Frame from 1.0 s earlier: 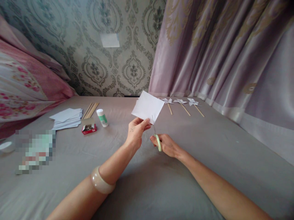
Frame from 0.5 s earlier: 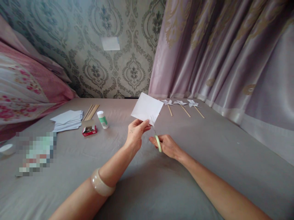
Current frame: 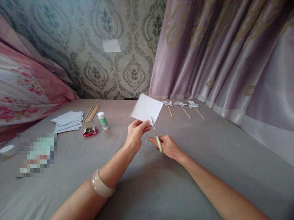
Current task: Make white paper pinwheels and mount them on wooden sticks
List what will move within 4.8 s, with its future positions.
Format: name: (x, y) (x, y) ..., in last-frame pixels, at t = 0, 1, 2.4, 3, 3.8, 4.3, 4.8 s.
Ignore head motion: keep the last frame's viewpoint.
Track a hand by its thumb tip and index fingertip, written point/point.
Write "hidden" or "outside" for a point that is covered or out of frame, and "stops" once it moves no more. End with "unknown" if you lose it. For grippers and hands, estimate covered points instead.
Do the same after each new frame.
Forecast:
white paper square: (147, 109) (152, 112) (150, 115) (140, 119) (149, 132) stops
green-handled scissors: (157, 136) (159, 135) (156, 134) (165, 150) (206, 150) (210, 152) hidden
left hand: (151, 121)/(148, 124) (154, 125)/(153, 127) (147, 122)/(145, 125) (140, 123)/(138, 127) (140, 135)/(141, 140) (108, 127)/(99, 124) (108, 124)/(102, 122)
right hand: (150, 141)/(160, 149) (151, 138)/(161, 147) (150, 139)/(159, 149) (161, 158)/(177, 160) (203, 158)/(219, 161) (210, 158)/(224, 167) unknown

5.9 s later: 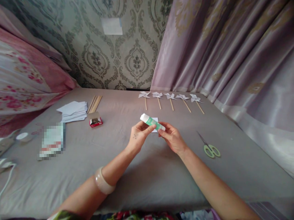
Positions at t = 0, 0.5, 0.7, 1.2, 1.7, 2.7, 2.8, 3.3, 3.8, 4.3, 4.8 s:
green and white glue stick: (153, 123) (168, 114) (158, 116) (150, 118) stops
left hand: (157, 126)/(155, 124) (153, 134)/(153, 132) (154, 137)/(153, 133) (153, 137)/(152, 133) (153, 137)/(153, 129) (153, 135)/(153, 131) (154, 136)/(153, 130) stops
right hand: (158, 131)/(158, 125) (171, 109)/(173, 109) (155, 115)/(157, 111) (148, 118)/(149, 113) (149, 120)/(151, 119) (152, 117)/(154, 117) (151, 118)/(153, 118) stops

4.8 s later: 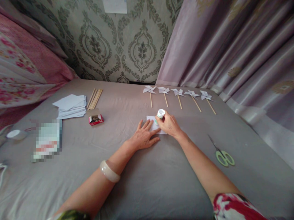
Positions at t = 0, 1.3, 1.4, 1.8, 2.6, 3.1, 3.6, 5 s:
green and white glue stick: (159, 117) (157, 118) (157, 120) (158, 120) (160, 118) (160, 119) (157, 117) (180, 104)
right hand: (156, 118)/(158, 116) (155, 119)/(156, 117) (155, 119)/(156, 117) (155, 120)/(156, 118) (156, 119)/(157, 117) (156, 119)/(156, 117) (155, 118)/(156, 117) (181, 103)/(181, 102)

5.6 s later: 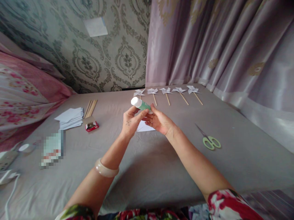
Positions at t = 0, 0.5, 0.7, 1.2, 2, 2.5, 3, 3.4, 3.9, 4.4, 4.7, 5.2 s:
green and white glue stick: (142, 105) (99, 116) (98, 117) (100, 119) stops
left hand: (147, 110)/(145, 106) (106, 119)/(104, 120) (103, 120)/(101, 121) (104, 121)/(102, 123) (106, 124)/(104, 127) (139, 130)/(141, 128) (142, 133)/(144, 131) (145, 135)/(144, 138) (145, 138)/(145, 140) (146, 138)/(145, 139) (146, 138)/(146, 136) (145, 137)/(147, 132)
right hand: (152, 102)/(145, 110) (158, 120)/(160, 124) (155, 127)/(157, 131) (154, 129)/(156, 133) (154, 131)/(154, 133) (151, 132)/(150, 131) (155, 129)/(151, 131) (150, 135)/(148, 134) (149, 134)/(147, 136) (149, 131)/(148, 130) stops

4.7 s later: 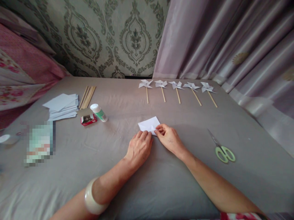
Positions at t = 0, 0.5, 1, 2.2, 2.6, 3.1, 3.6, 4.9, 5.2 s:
left hand: (151, 140)/(151, 137) (151, 139)/(153, 133) (149, 138)/(153, 132) (149, 137)/(153, 133) (149, 137)/(152, 133) (150, 136)/(152, 134) (150, 136)/(152, 134) (152, 133)/(152, 131) (147, 130)/(147, 130)
right hand: (156, 131)/(156, 130) (156, 132)/(156, 129) (156, 132)/(156, 129) (155, 132)/(155, 129) (155, 132)/(155, 129) (155, 132)/(155, 129) (154, 132)/(155, 129) (165, 124)/(165, 124) (167, 125)/(166, 125)

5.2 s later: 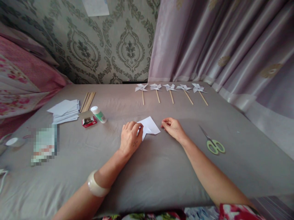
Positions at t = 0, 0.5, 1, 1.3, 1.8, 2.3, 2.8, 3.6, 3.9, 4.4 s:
left hand: (143, 128)/(143, 128) (150, 139)/(152, 138) (145, 137)/(145, 137) (143, 136)/(144, 135) (142, 136)/(144, 135) (144, 125)/(145, 125) stops
right hand: (162, 123)/(161, 123) (160, 125)/(159, 126) (159, 129)/(153, 126) (155, 131)/(153, 132) (150, 136)/(151, 138) (150, 136)/(151, 138) (152, 134)/(152, 128) (152, 134)/(151, 125) stops

